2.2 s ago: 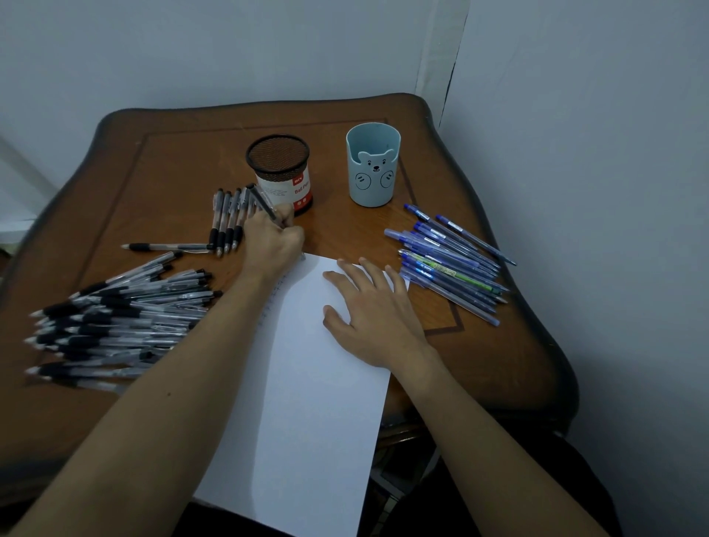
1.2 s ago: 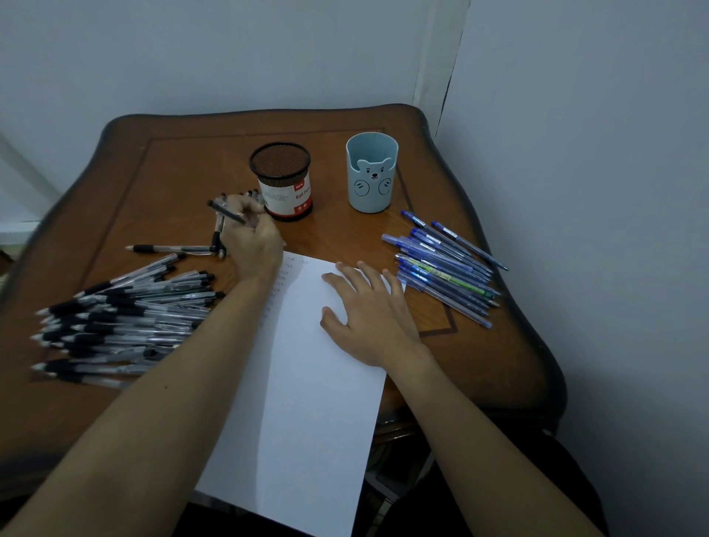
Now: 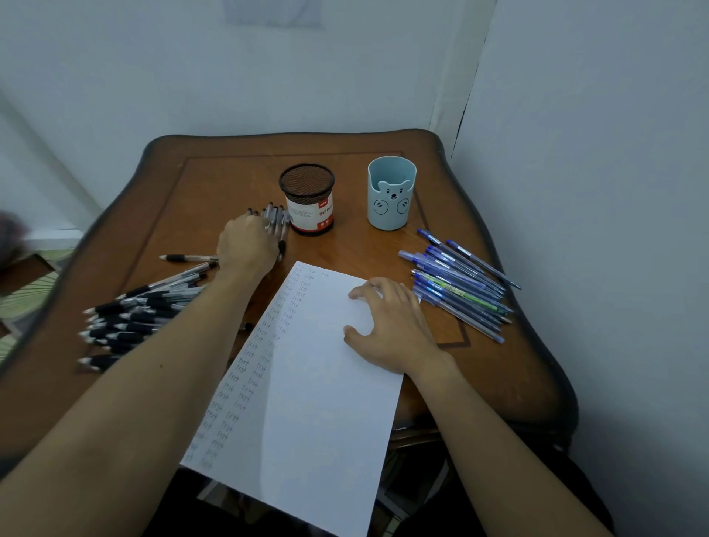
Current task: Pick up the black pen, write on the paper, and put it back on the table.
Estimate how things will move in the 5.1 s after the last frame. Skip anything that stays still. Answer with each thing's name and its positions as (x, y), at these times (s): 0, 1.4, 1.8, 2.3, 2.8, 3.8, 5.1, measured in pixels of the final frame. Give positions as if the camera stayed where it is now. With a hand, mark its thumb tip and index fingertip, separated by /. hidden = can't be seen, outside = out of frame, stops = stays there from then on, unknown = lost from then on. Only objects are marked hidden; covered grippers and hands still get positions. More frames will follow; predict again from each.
black pen with clear barrel: (194, 258) (274, 246) (276, 239) (286, 227) (294, 240) (296, 234) (261, 226)
left hand: (271, 232)/(266, 224) (310, 233)/(304, 264) (284, 223)/(301, 208) (328, 237)/(315, 236) (309, 258)/(297, 258) (309, 258)/(304, 255) (289, 240)/(292, 231)

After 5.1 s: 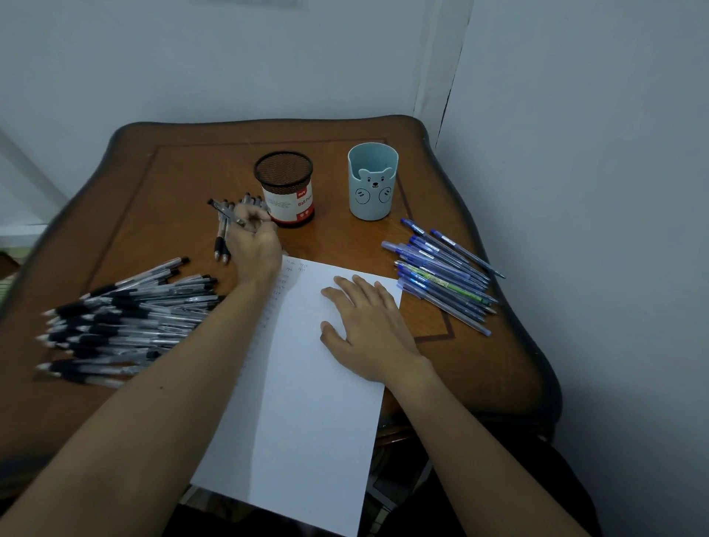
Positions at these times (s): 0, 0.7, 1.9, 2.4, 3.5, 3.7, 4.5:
black pen with clear barrel: (234, 218) (207, 219) (210, 226) stops
black pen with clear barrel: (136, 279) (136, 279) (136, 279) (161, 259) (244, 239) (250, 233) (262, 229)
left hand: (265, 233)/(268, 223) (213, 211)/(208, 213) (183, 269)/(181, 269) (185, 247)/(187, 245) (255, 214)/(280, 217) (248, 201)/(286, 226) (284, 254)/(274, 255)

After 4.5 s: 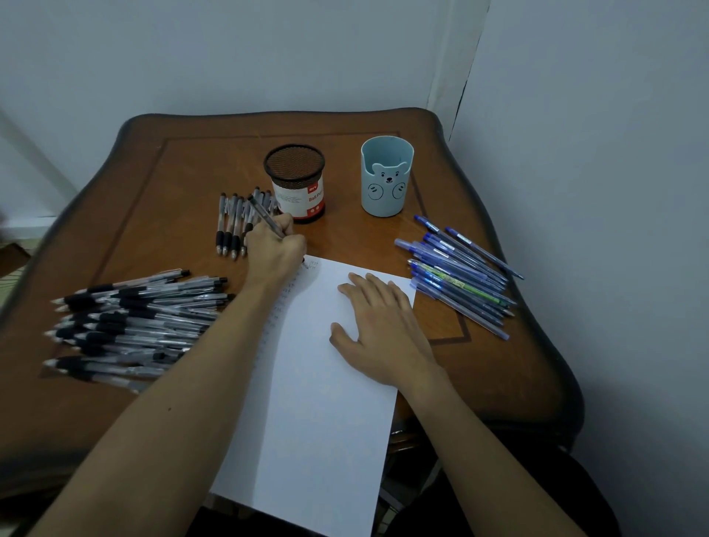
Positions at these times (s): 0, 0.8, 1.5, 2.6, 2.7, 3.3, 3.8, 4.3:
black pen with clear barrel: (273, 225) (278, 228) (281, 226) (249, 253) (230, 253) (210, 220) stops
left hand: (294, 251)/(284, 252) (295, 251)/(286, 254) (299, 252)/(288, 252) (259, 212)/(270, 243) (250, 216)/(254, 241) (210, 241)/(206, 237) (201, 250)/(202, 248) (231, 280)/(225, 273)

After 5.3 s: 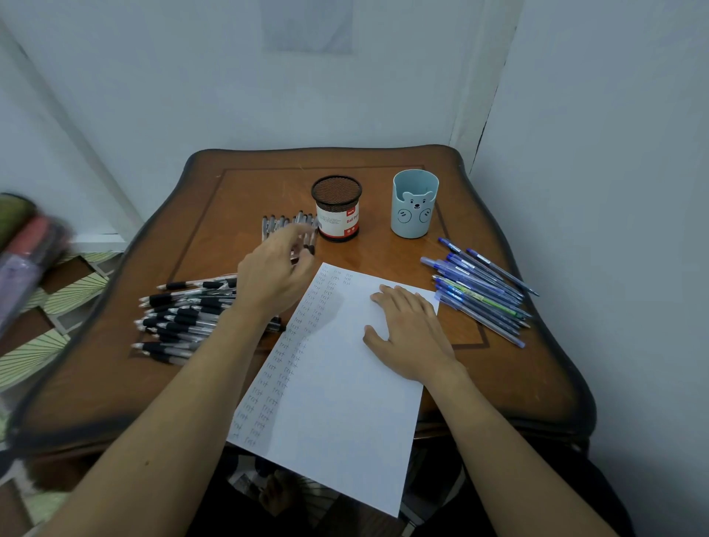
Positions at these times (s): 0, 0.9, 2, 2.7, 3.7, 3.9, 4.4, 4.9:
black pen with clear barrel: (292, 252) (318, 256) (322, 243) (323, 247) (311, 243) (303, 239) (272, 227) (254, 229)
left hand: (308, 246)/(311, 229) (341, 256)/(336, 255) (327, 270)/(325, 269) (333, 268)/(332, 268) (334, 266)/(334, 265) (325, 240)/(325, 236) (270, 219)/(284, 233) (252, 239)/(252, 246)

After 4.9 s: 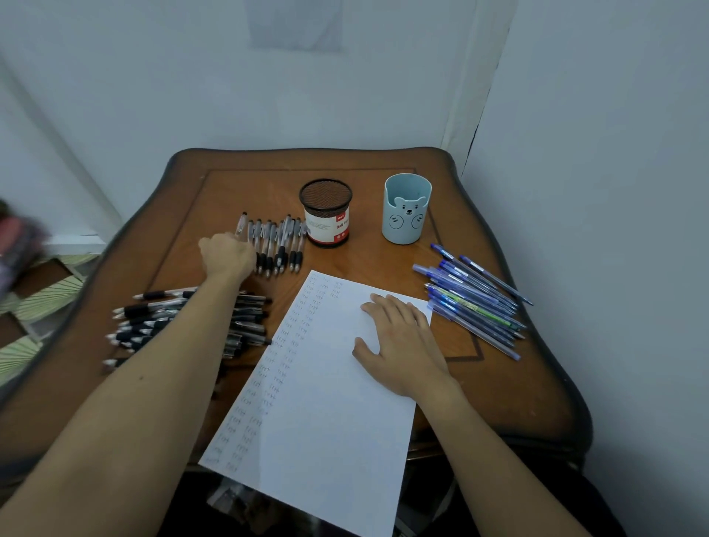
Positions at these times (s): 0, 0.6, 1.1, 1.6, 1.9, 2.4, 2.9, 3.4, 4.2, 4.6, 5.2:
black pen with clear barrel: (175, 292) (175, 292) (185, 291) (230, 245) (282, 247) (293, 248) (312, 259) (328, 255) (310, 260) (305, 265) (301, 255)
left hand: (236, 245)/(237, 251) (243, 247)/(228, 234) (231, 286)/(223, 293) (242, 244)/(244, 231) (290, 230)/(294, 242) (317, 243)/(324, 232) (316, 231)/(340, 257) (358, 249)/(330, 269) (329, 239)/(333, 263) (336, 264)/(332, 270) (317, 279)/(311, 279)

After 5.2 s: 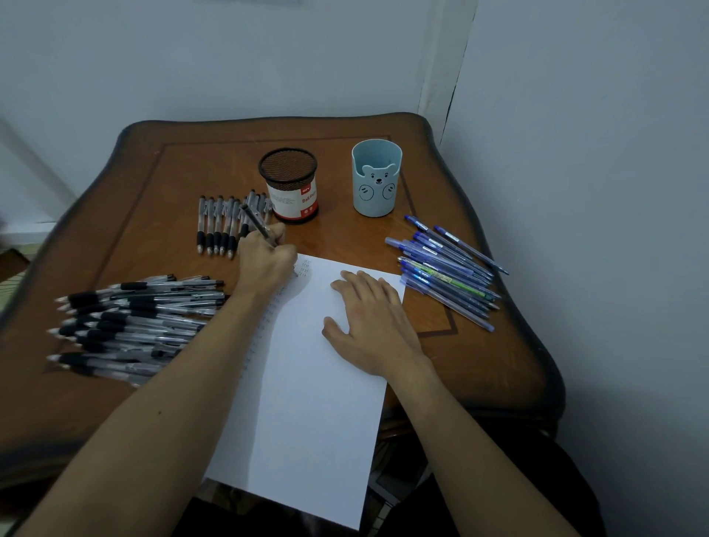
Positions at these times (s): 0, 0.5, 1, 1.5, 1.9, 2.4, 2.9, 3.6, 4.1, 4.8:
black pen with clear barrel: (264, 233) (266, 232) (269, 232) (271, 235) (246, 233) (240, 238) (216, 209) (226, 221) stops
black pen with clear barrel: (168, 285) (168, 285) (168, 285) (168, 285) (168, 285) hidden hidden hidden (175, 280) (234, 256)
left hand: (283, 258)/(274, 257) (285, 259)/(275, 259) (286, 259)/(276, 260) (288, 259)/(280, 263) (272, 238)/(266, 229) (227, 210)/(253, 222) (212, 222)/(225, 232) (214, 246)/(220, 253) (205, 270)/(208, 260) (273, 235)/(275, 253)

